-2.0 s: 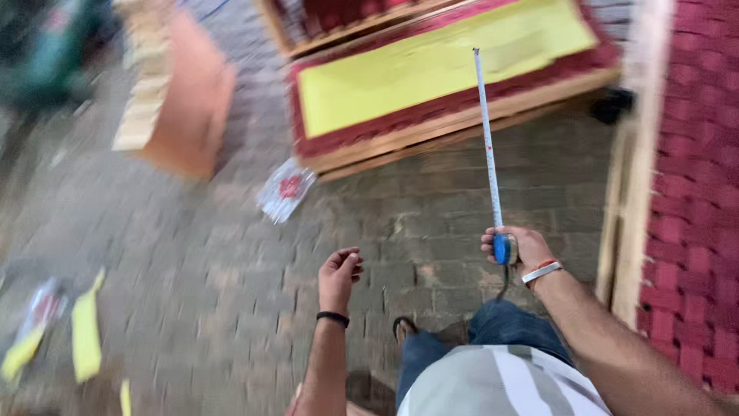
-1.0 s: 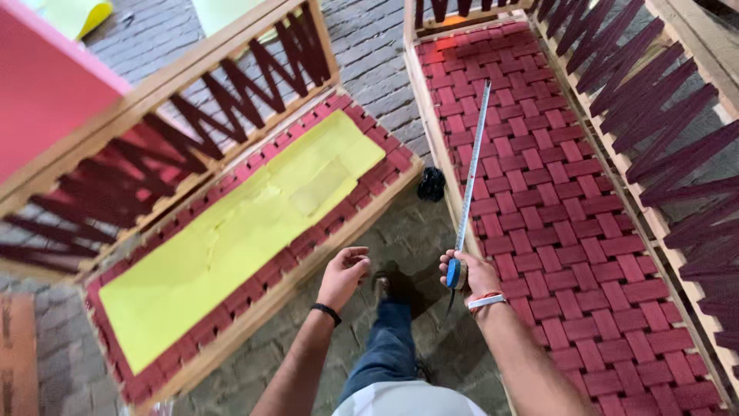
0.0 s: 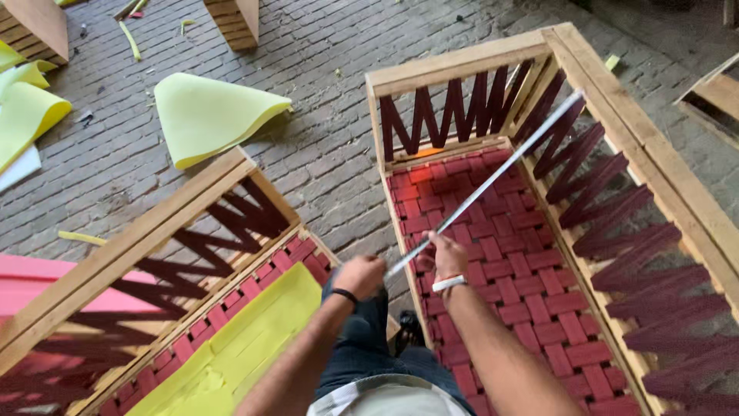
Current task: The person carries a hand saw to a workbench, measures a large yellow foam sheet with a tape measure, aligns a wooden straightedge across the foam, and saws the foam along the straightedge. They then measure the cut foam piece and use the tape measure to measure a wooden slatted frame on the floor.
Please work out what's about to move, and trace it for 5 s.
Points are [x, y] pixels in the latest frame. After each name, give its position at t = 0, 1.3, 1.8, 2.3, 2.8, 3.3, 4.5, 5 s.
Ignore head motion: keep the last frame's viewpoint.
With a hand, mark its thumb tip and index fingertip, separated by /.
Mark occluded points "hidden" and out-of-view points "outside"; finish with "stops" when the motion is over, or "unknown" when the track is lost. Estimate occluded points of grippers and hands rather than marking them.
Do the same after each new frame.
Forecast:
blue tape measure: [379, 277] [376, 116] [373, 125] [368, 123] [374, 122] [299, 128] [116, 119] [33, 113]
left hand: [379, 266]/[380, 275] [376, 112]/[375, 116] [374, 122]/[375, 124] [369, 121]/[372, 121] [378, 120]/[379, 122] [301, 123]/[301, 126] [105, 113]/[113, 113] [23, 105]/[30, 107]
right hand: [433, 236]/[425, 237] [434, 130]/[430, 134] [432, 128]/[429, 131] [431, 127]/[426, 131] [437, 129]/[434, 133] [357, 84]/[355, 89] [104, 37]/[106, 42] [20, 26]/[21, 31]

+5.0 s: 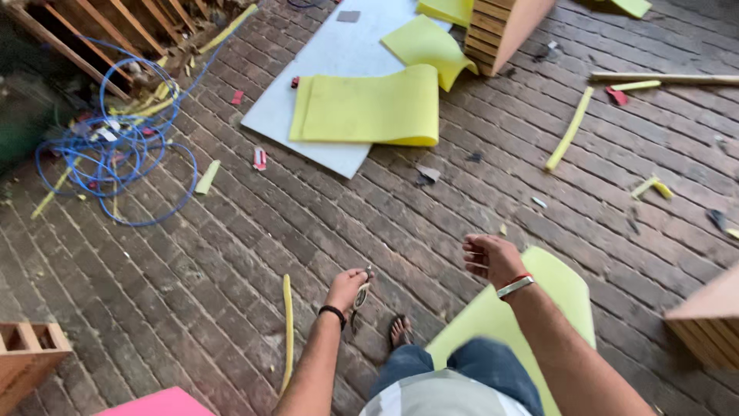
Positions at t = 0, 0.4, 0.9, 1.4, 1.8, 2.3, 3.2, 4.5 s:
blue tape measure: [361, 292] [350, 176] [321, 79] outside outside outside outside hidden
left hand: [365, 273]/[369, 274] [350, 159]/[356, 163] [316, 63]/[322, 67] outside outside outside outside outside
right hand: [477, 236]/[470, 239] [447, 116]/[441, 120] [406, 4]/[403, 10] outside outside outside outside outside

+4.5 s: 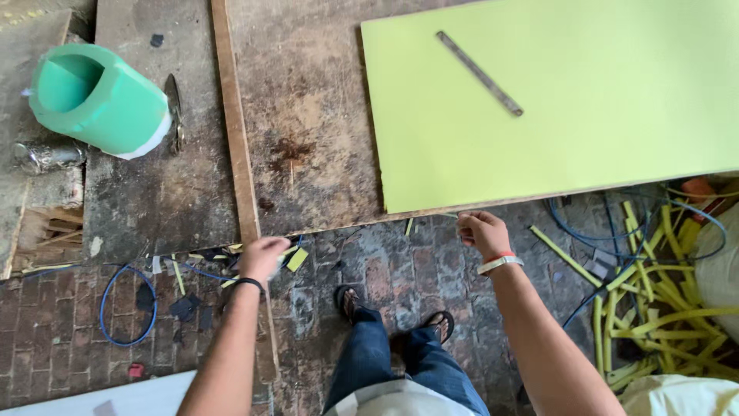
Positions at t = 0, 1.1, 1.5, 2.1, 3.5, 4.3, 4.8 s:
metal saw blade: [479, 73] [470, 67] [434, 47] [389, 36] hidden hidden hidden
large yellow foam sheet: [566, 98] [555, 136] [512, 119] [462, 143] stops
left hand: [290, 237]/[290, 238] [379, 129]/[371, 143] [301, 122]/[293, 133] [385, 85]/[369, 83] [280, 82]/[281, 81] [279, 69]/[281, 69] [281, 75]/[281, 75]
right hand: [461, 216]/[459, 216] [489, 135]/[498, 119] [438, 121]/[443, 113] [394, 98]/[396, 99] [514, 60]/[531, 60] [526, 66]/[535, 68] [537, 67]/[542, 69]

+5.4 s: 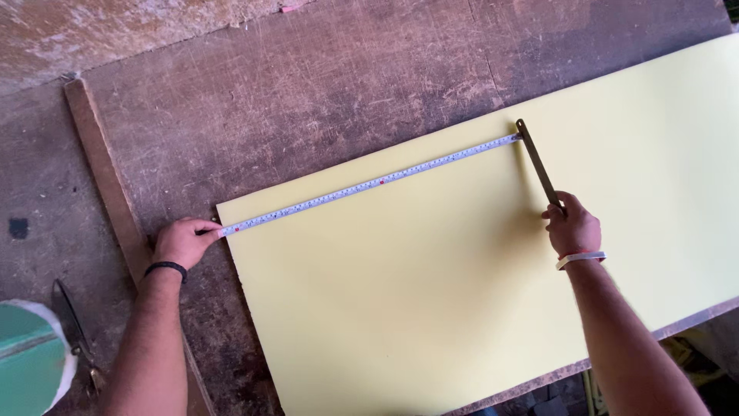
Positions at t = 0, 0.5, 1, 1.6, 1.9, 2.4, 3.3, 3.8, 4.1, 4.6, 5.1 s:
blue tape measure: [208, 233] [201, 239] [257, 372] [255, 377] [253, 374] [246, 368] [187, 413] outside stops
metal saw blade: [540, 169] [551, 188] [592, 285] [554, 294] [572, 301] [580, 298] [429, 290] [402, 335] [435, 337] [533, 304] [547, 308]
long wooden straightedge: [136, 254] [136, 254] [136, 254] [136, 254] [136, 254] [136, 254] [179, 394] [198, 365] [248, 323] [496, 266] [532, 248]
left hand: [221, 233]/[218, 228] [214, 240]/[214, 236] [268, 372]/[265, 366] [268, 370]/[268, 364] [265, 370]/[263, 364] [261, 367]/[257, 359] [207, 389]/[176, 382] [240, 371]/[195, 357] [285, 345]/[255, 332] [501, 278]/[469, 265] [524, 231]/[491, 197]
right hand: [554, 206]/[553, 197] [565, 223]/[565, 213] [583, 332]/[587, 324] [563, 336]/[564, 334] [586, 347]/[583, 335] [597, 341]/[598, 325] [445, 332]/[443, 318] [421, 383]/[422, 365] [439, 385]/[438, 371] [530, 343]/[513, 327] [559, 343]/[554, 320]

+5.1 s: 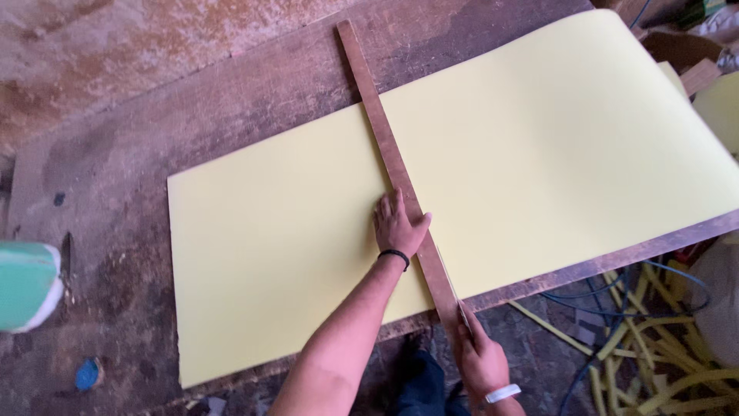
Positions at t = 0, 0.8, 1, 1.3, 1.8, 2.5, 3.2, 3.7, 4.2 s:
metal saw blade: [454, 291] [448, 301] [455, 301] [473, 298] [470, 292] [462, 296] [457, 297] [415, 135] [382, 108]
long wooden straightedge: [415, 220] [411, 211] [414, 213] [420, 244] [419, 242] [415, 221] [413, 212] [400, 190] [397, 171]
left hand: [430, 216]/[396, 185] [422, 202]/[390, 168] [420, 201]/[391, 168] [417, 204]/[389, 171] [416, 197]/[387, 167] [416, 197]/[388, 165] [417, 199]/[393, 167] [415, 226]/[395, 167] [417, 231]/[400, 192]
right hand: [463, 327]/[465, 306] [457, 336]/[458, 312] [460, 329]/[461, 309] [469, 336]/[461, 316] [468, 332]/[460, 316] [468, 328]/[465, 312] [469, 329]/[471, 317] [424, 187]/[424, 181] [394, 140]/[393, 122]

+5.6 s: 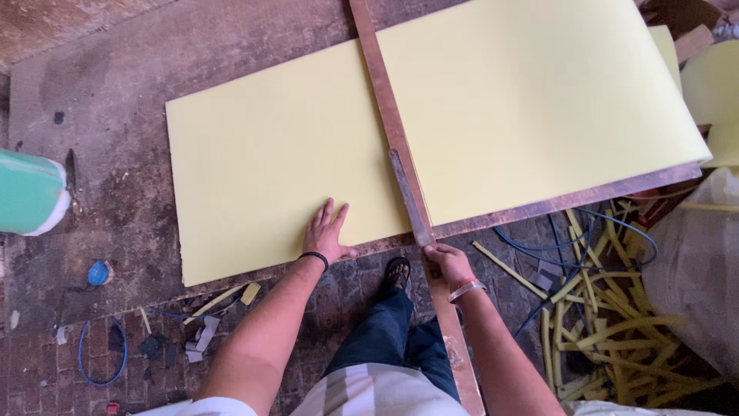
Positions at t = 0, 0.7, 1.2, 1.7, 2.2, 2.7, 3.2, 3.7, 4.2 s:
metal saw blade: [410, 202] [467, 110] [257, 248] outside outside outside [276, 252] [479, 151] [533, 187]
long wooden straightedge: [410, 191] [456, 103] [456, 103] [456, 103] [456, 103] [456, 103] [456, 103] [470, 163] [470, 161]
cut yellow foam piece: [283, 162] [298, 160] [232, 315] outside outside outside outside hidden hidden
left hand: [355, 255]/[346, 202] [294, 231]/[306, 210] outside outside outside outside [266, 415]/[262, 399] [351, 254]/[349, 237] [430, 184]/[407, 173]
right hand: [427, 248]/[424, 249] [468, 180]/[463, 174] [274, 277]/[276, 272] outside outside outside [317, 289]/[325, 280] [481, 197]/[489, 203] [508, 234]/[514, 240]

